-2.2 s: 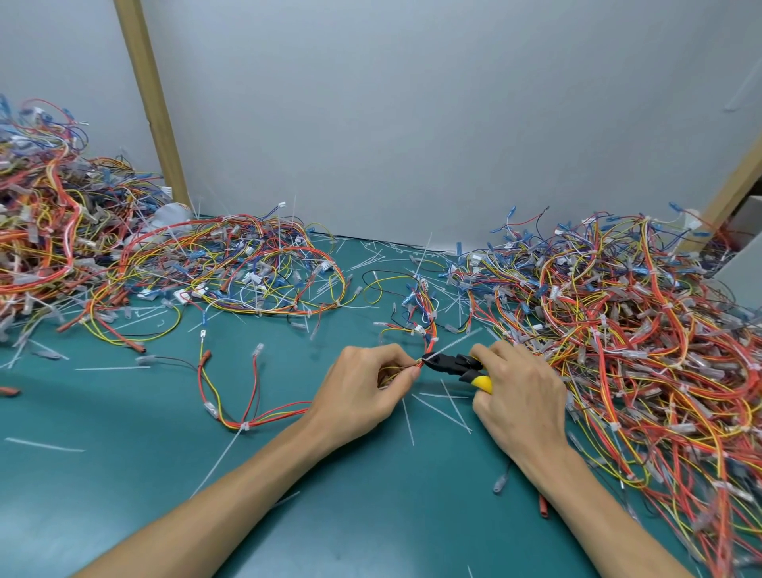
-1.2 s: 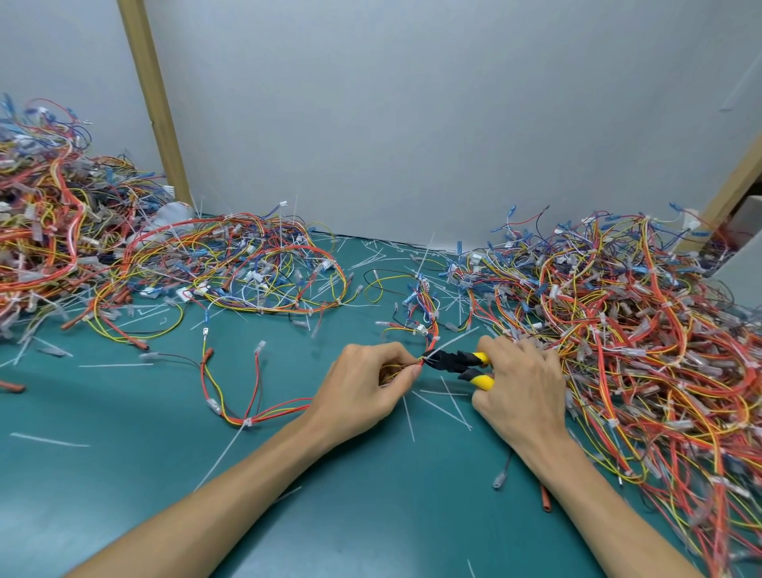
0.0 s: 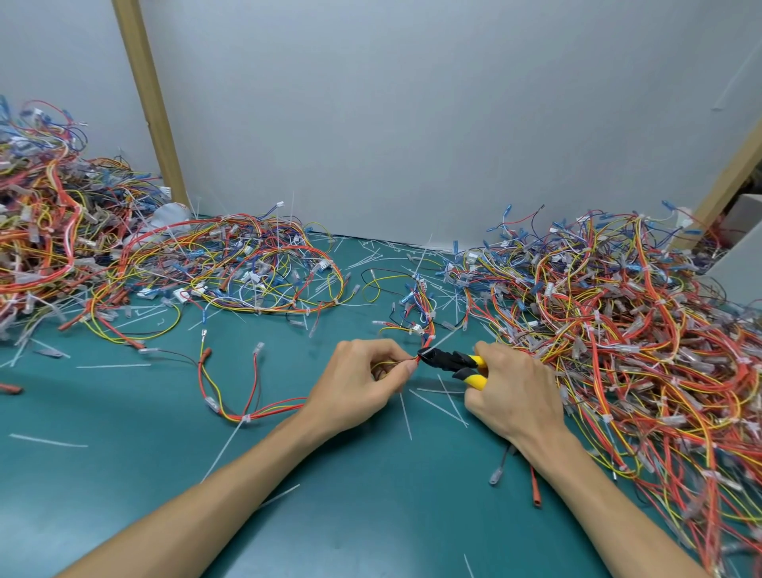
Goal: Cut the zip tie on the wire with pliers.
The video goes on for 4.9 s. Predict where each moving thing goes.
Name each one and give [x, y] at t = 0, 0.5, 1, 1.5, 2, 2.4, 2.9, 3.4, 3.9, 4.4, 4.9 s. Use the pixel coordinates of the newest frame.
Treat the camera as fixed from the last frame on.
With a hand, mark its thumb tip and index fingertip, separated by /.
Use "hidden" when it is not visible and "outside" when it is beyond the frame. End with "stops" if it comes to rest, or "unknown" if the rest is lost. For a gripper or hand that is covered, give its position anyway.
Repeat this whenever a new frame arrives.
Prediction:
yellow-handled cutting pliers: [463, 366] [464, 366] [475, 353] [479, 342] [490, 329] [488, 330] [439, 369] [434, 370] [444, 363] stops
red and yellow wire harness: [381, 372] [381, 371] [400, 367] [346, 391] [360, 378] [397, 352] [387, 349] [389, 350] [382, 333] stops
left hand: [412, 362]/[409, 377] [413, 362]/[410, 377] [405, 351]/[408, 364] [317, 369]/[327, 366] [349, 381]/[350, 382] [388, 353]/[395, 364] [379, 347]/[381, 352] [379, 348]/[378, 347] [388, 335]/[385, 345] [392, 337]/[390, 346] [394, 339]/[390, 351]
right hand: [481, 387]/[490, 377] [479, 387]/[489, 379] [476, 376]/[494, 372] [472, 367]/[495, 355] [468, 361]/[505, 332] [467, 362]/[498, 318] [448, 404]/[458, 361] [433, 396]/[438, 363] [444, 360]/[457, 404] [440, 375]/[458, 407] [437, 380]/[448, 383]

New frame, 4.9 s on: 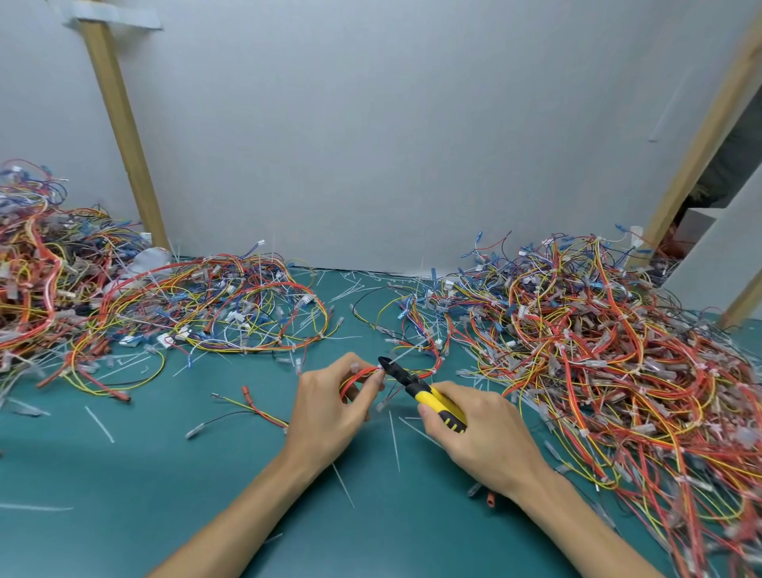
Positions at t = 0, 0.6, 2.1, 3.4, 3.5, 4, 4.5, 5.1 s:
yellow-handled cutting pliers: [424, 393] [422, 396] [425, 397] [438, 411] [437, 411] [433, 409] [417, 400] [443, 382]
right hand: [422, 409]/[433, 410] [420, 413]/[431, 407] [422, 413]/[418, 396] [433, 391]/[435, 440] [435, 392]/[435, 440] [430, 394]/[435, 439] [416, 403]/[444, 439] [438, 386]/[453, 407]

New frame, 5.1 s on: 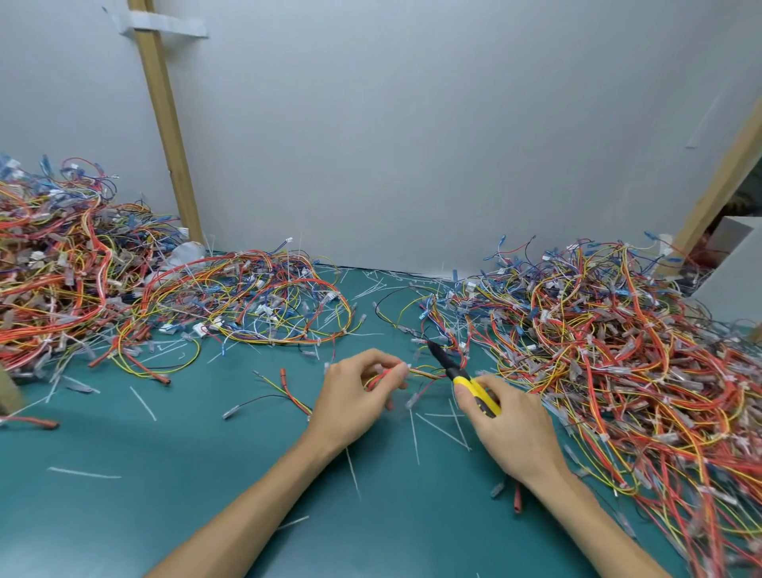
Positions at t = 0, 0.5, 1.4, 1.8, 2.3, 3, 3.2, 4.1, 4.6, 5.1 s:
yellow-handled cutting pliers: [464, 381] [517, 370] [495, 361] [492, 362] [449, 386] [422, 412] [428, 408] [467, 375] [461, 387] [445, 394]
red and yellow wire harness: [399, 371] [431, 412] [425, 421] [441, 423] [428, 378] [403, 396] [405, 393] [380, 411] [381, 414] [383, 424]
left hand: [403, 368]/[404, 375] [414, 418]/[420, 424] [333, 417]/[364, 402] [399, 433]/[400, 427] [396, 385]/[408, 365] [380, 355]/[381, 376] [378, 363]/[381, 369] [374, 368]/[367, 385] [375, 371]/[368, 387] [377, 373]/[370, 392]
right hand: [459, 385]/[473, 406] [519, 354]/[496, 368] [496, 362]/[485, 378] [492, 364]/[482, 374] [445, 398]/[450, 382] [420, 423]/[418, 387] [422, 417]/[421, 387] [474, 363]/[438, 382] [468, 370]/[435, 399] [446, 388]/[422, 400]

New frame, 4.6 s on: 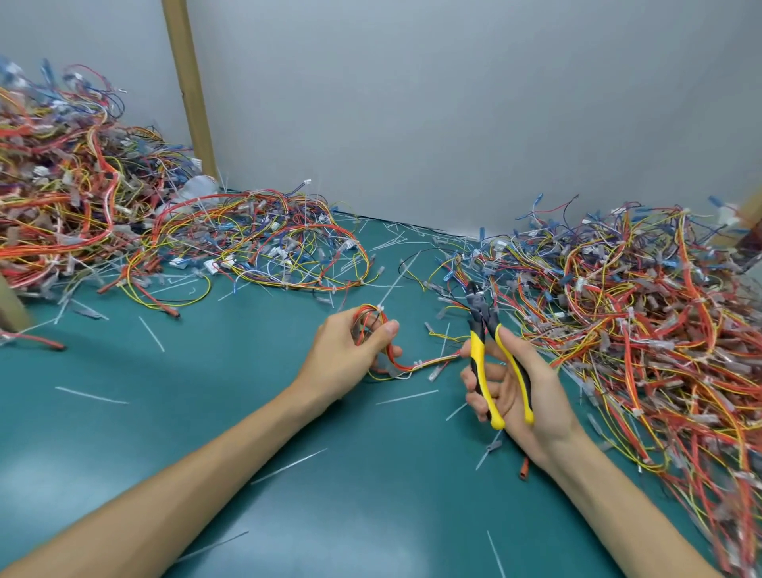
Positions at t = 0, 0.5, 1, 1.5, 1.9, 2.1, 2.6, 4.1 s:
yellow-handled cutting pliers: [488, 346] [469, 352] [467, 359] [460, 362] [466, 359] [461, 358] [456, 370] [459, 374]
red and yellow wire harness: [399, 366] [400, 376] [405, 379] [410, 380] [411, 381] [414, 382] [417, 381] [425, 381]
left hand: [394, 322]/[386, 338] [396, 324]/[387, 344] [398, 329]/[396, 346] [413, 340]/[403, 360] [407, 336]/[403, 358] [415, 342]/[408, 363] [417, 345]/[407, 365] [411, 345]/[405, 370]
right hand: [498, 329]/[457, 356] [472, 345]/[443, 357] [460, 383]/[464, 346] [452, 384]/[452, 350] [462, 381]/[461, 346] [453, 380]/[455, 348] [460, 360]/[449, 387] [454, 357]/[457, 401]

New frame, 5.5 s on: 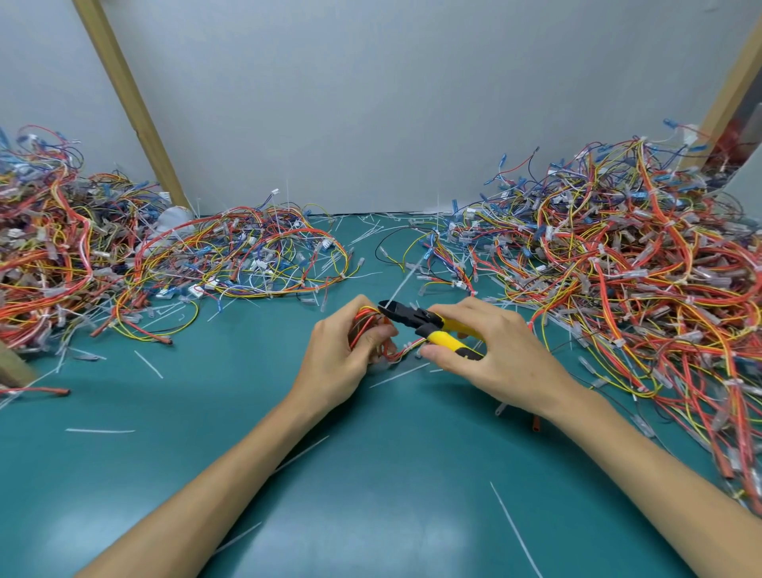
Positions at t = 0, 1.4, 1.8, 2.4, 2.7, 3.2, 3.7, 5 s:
yellow-handled cutting pliers: [436, 329] [442, 340] [441, 339] [440, 342] [447, 335] [450, 333] [440, 337] [449, 337]
red and yellow wire harness: [396, 354] [398, 360] [397, 360] [397, 361] [398, 358] [388, 335] [389, 312] [391, 318]
left hand: [387, 325]/[384, 332] [376, 330]/[388, 342] [373, 328]/[384, 339] [373, 329]/[383, 339] [376, 325]/[385, 342] [387, 323]/[428, 358] [389, 342]/[406, 345] [391, 330]/[403, 339]
right hand: [423, 349]/[423, 314] [433, 361]/[428, 329] [431, 358]/[428, 325] [430, 362]/[421, 323] [435, 348]/[431, 317] [434, 344]/[433, 324] [434, 352]/[433, 314] [435, 346]/[445, 338]

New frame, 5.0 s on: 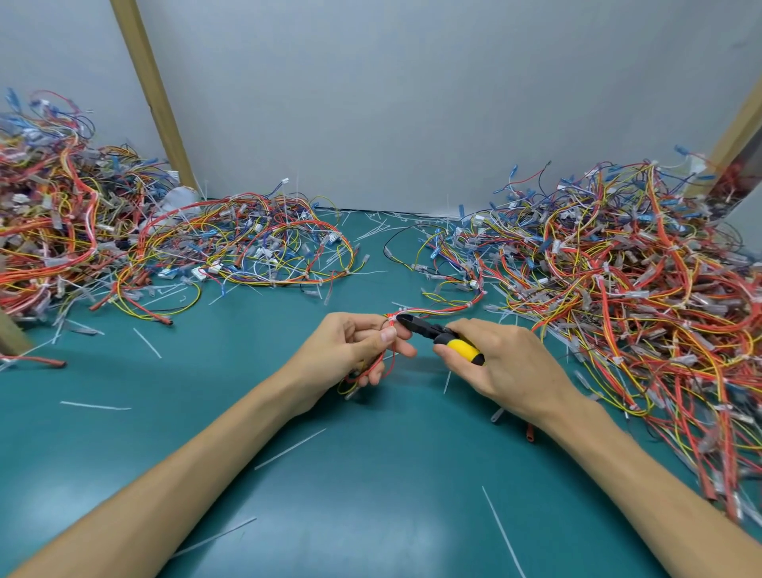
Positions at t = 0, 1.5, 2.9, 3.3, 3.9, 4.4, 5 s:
yellow-handled cutting pliers: [452, 341] [504, 305] [531, 293] [511, 289] [493, 296] [469, 305] [450, 321]
red and yellow wire harness: [395, 317] [423, 338] [426, 342] [426, 344] [427, 344] [420, 347] [418, 348]
left hand: [397, 330]/[407, 339] [397, 230]/[402, 235] [414, 314]/[414, 315] [412, 309]/[410, 312] [412, 308]/[409, 312] [401, 311]/[402, 315] [403, 311]/[404, 315]
right hand: [439, 348]/[447, 342] [516, 285]/[478, 301] [528, 281]/[500, 279] [501, 286]/[482, 275] [476, 317]/[470, 311] [476, 345]/[477, 284] [457, 357]/[457, 307]

